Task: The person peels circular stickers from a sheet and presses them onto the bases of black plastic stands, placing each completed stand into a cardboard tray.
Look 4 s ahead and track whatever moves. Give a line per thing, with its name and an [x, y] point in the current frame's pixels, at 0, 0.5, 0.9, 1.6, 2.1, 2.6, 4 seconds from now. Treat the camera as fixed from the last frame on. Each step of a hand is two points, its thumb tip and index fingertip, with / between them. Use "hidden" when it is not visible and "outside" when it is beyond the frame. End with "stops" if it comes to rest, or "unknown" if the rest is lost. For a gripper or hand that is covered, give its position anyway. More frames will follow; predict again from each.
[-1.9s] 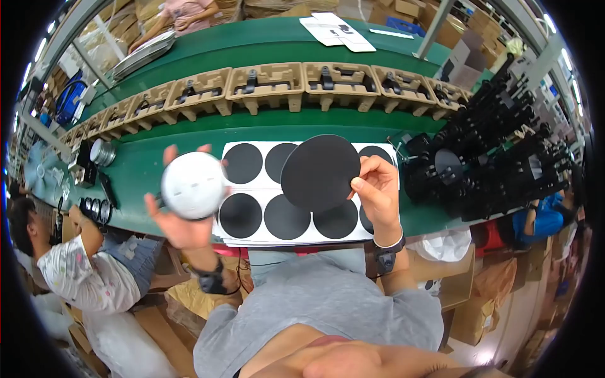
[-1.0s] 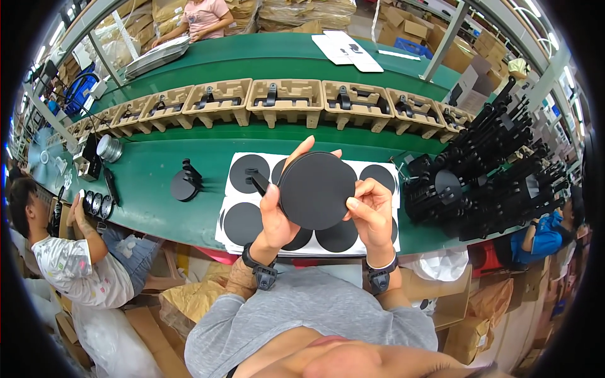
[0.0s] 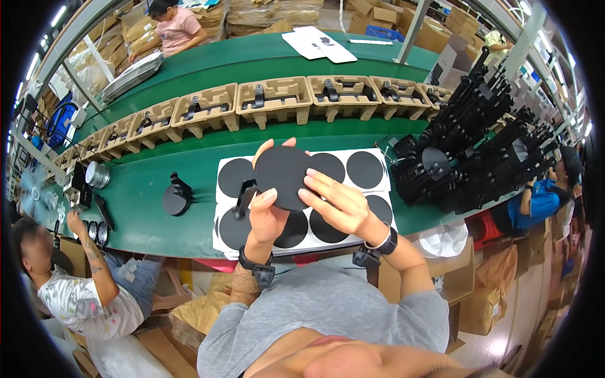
black plastic stand with round base: [283, 179] [328, 84] [319, 93] [311, 89] stops
black plastic stand with round base: [176, 198] [176, 198] [176, 198] [176, 198] [176, 198] [176, 198] [223, 160]
black circular sticker: [285, 178] [330, 85] hidden hidden hidden hidden hidden
black circular sticker: [379, 209] [379, 209] [379, 209] [368, 216] [446, 216] [426, 198] [234, 166]
left hand: [271, 190]/[273, 138] [320, 204]/[327, 178] [254, 225]/[248, 203] [239, 224]/[235, 212] [226, 213]/[218, 203] [166, 199]/[157, 185] [190, 163]/[244, 131]
right hand: [311, 200]/[301, 191] [336, 77]/[335, 71] [318, 101]/[328, 97] [372, 210]/[364, 203] [466, 207]/[464, 209] [447, 191]/[449, 181] [277, 179]/[285, 177]

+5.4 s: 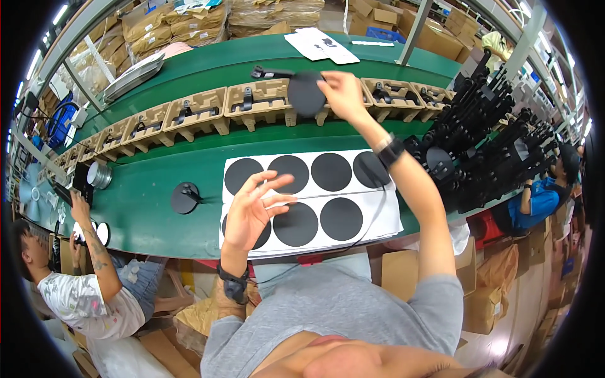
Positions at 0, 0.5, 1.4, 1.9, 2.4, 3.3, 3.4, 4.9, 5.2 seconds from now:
black plastic stand with round base: [302, 92] [299, 93] [289, 95] stops
black plastic stand with round base: [185, 198] [185, 198] [185, 198] [185, 198] [186, 189] [229, 187] [228, 186] [253, 90] [246, 99]
black circular sticker: [341, 219] [341, 219] [328, 230] [364, 214] [409, 197] [249, 188] [249, 188] hidden hidden
left hand: [257, 190]/[274, 173] [280, 212]/[272, 190] [264, 212]/[262, 190] [259, 213]/[255, 192] [193, 204]/[185, 177] [204, 193]/[247, 140] [205, 193]/[247, 140] [213, 212]/[203, 183] [220, 233]/[205, 207]
right hand: [317, 83]/[320, 75] [303, 93]/[306, 92] [332, 220]/[319, 214] [380, 197]/[388, 197] [428, 192]/[437, 189] [297, 192]/[305, 188] [296, 192]/[304, 189] [257, 83]/[257, 80] [253, 102]/[259, 97]

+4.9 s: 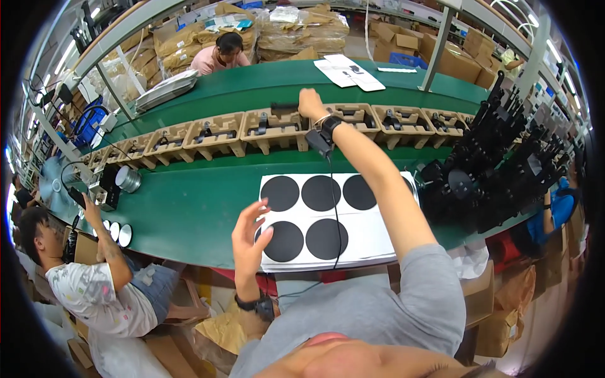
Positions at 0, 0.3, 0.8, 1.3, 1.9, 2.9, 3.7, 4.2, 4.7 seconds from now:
black plastic stand with round base: hidden hidden hidden hidden hidden [185, 188] [185, 188] [185, 188] [183, 202]
black circular sticker: [327, 239] [327, 239] [327, 239] [300, 246] [345, 219] [246, 199] [242, 183] [241, 195] [229, 221]
white sticker backing sheet: [351, 237] [351, 237] [351, 237] [351, 237] [317, 239] [262, 241] stops
left hand: [273, 231]/[261, 201] [271, 253]/[256, 226] [275, 253]/[254, 223] [267, 245]/[256, 223] [280, 239]/[263, 215] [259, 222]/[240, 203] [248, 218]/[229, 197] [174, 209]/[162, 201] [191, 221]/[193, 194]
right hand: [301, 104]/[300, 101] [296, 122]/[301, 118] [302, 232]/[285, 225] [296, 236]/[285, 231] [349, 197]/[346, 197] [231, 191]/[239, 192] [224, 181]/[230, 182] [226, 191]/[231, 194] [232, 210]/[232, 208]

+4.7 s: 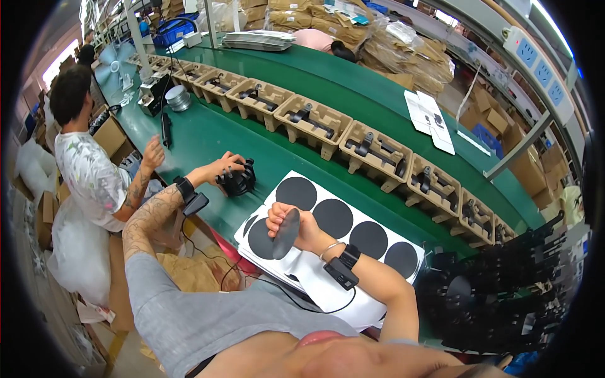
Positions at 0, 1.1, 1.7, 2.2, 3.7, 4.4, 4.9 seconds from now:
black plastic stand with round base: [235, 176] [264, 165] [261, 162] [243, 155] [332, 135] [316, 119] [316, 119]
black circular sticker: [285, 233] [296, 196] [293, 193] [273, 185] hidden hidden hidden
black circular sticker: [264, 239] [264, 239] [264, 239] [264, 239] [264, 239] [233, 211] [192, 169]
white sticker backing sheet: [307, 269] [307, 269] [307, 269] [307, 269] [307, 269] [307, 269] [246, 246]
left hand: [227, 193]/[244, 170] [238, 169]/[291, 142] [256, 186]/[296, 146] [251, 191]/[277, 144] [232, 238]/[234, 210] [226, 232]/[223, 224] [177, 168]/[171, 180]
right hand: [286, 218]/[287, 217] [325, 200]/[328, 203] [318, 198]/[323, 202] [299, 199]/[326, 195] [325, 146]/[335, 143] [250, 202]/[248, 194] [216, 213]/[215, 201]

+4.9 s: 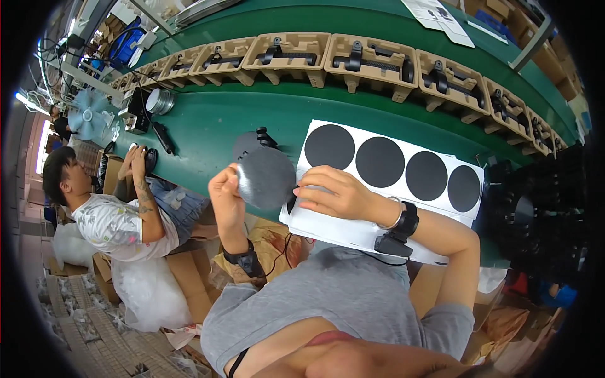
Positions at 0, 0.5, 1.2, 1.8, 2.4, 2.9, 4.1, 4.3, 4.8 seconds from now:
black plastic stand with round base: [251, 144] [246, 155] [218, 153] [288, 165] [287, 169] [281, 169] [251, 153] [268, 161] [267, 160]
black circular sticker: [266, 179] [287, 163] [297, 162] [279, 172] [275, 179] [248, 183] [248, 188] [240, 177] [236, 170]
white sticker backing sheet: [354, 226] [341, 215] stops
left hand: [234, 176]/[234, 190] [251, 173]/[236, 137] [199, 165]/[200, 131] [231, 183]/[278, 118] [241, 186]/[284, 121] [255, 183]/[282, 121] [204, 160]/[252, 109] [219, 163]/[274, 113] [221, 164]/[273, 114]
right hand: [306, 204]/[301, 193] [316, 167]/[311, 160] [322, 160]/[320, 152] [326, 165]/[329, 165] [325, 169]/[323, 165] [320, 174]/[319, 170] [323, 181]/[324, 176] [316, 170]/[317, 168] [314, 167]/[312, 164]

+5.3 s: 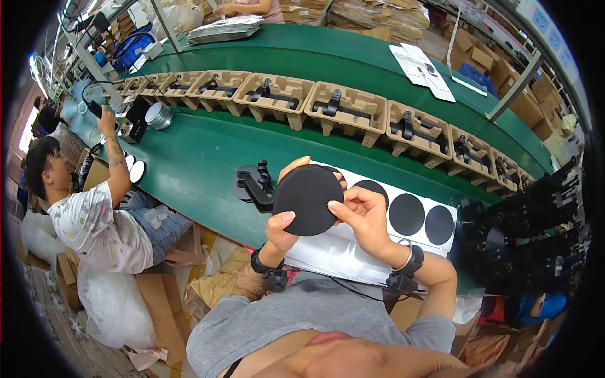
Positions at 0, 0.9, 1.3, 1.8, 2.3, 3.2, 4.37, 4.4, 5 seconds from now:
black plastic stand with round base: [305, 199] [282, 183] [340, 123] [376, 124] [358, 111] stops
black plastic stand with round base: [245, 182] [245, 182] [245, 182] [245, 182] [245, 182] [245, 182] [155, 165] [153, 163] [208, 219]
black circular sticker: [308, 200] [287, 184] [342, 125] hidden hidden hidden hidden hidden hidden
black circular sticker: hidden hidden hidden [355, 265] [355, 265] [355, 265] [355, 265] [355, 265] [362, 278]
white sticker backing sheet: [338, 253] [338, 253] [338, 253] [324, 248] [321, 243] [464, 350] hidden hidden hidden
left hand: [288, 212]/[306, 154] [272, 197]/[277, 147] [297, 232]/[302, 201] [295, 257]/[306, 233] [297, 254]/[307, 229] [159, 165]/[154, 155] [150, 182]/[153, 160] [138, 186]/[153, 158] [187, 199]/[238, 205]
right hand: [332, 203]/[334, 204] [309, 216]/[296, 205] [357, 129]/[364, 110] [378, 110]/[381, 111] [345, 218]/[351, 182] [447, 357]/[450, 361] [447, 328]/[452, 324] [435, 317]/[440, 312] [377, 277]/[388, 277]

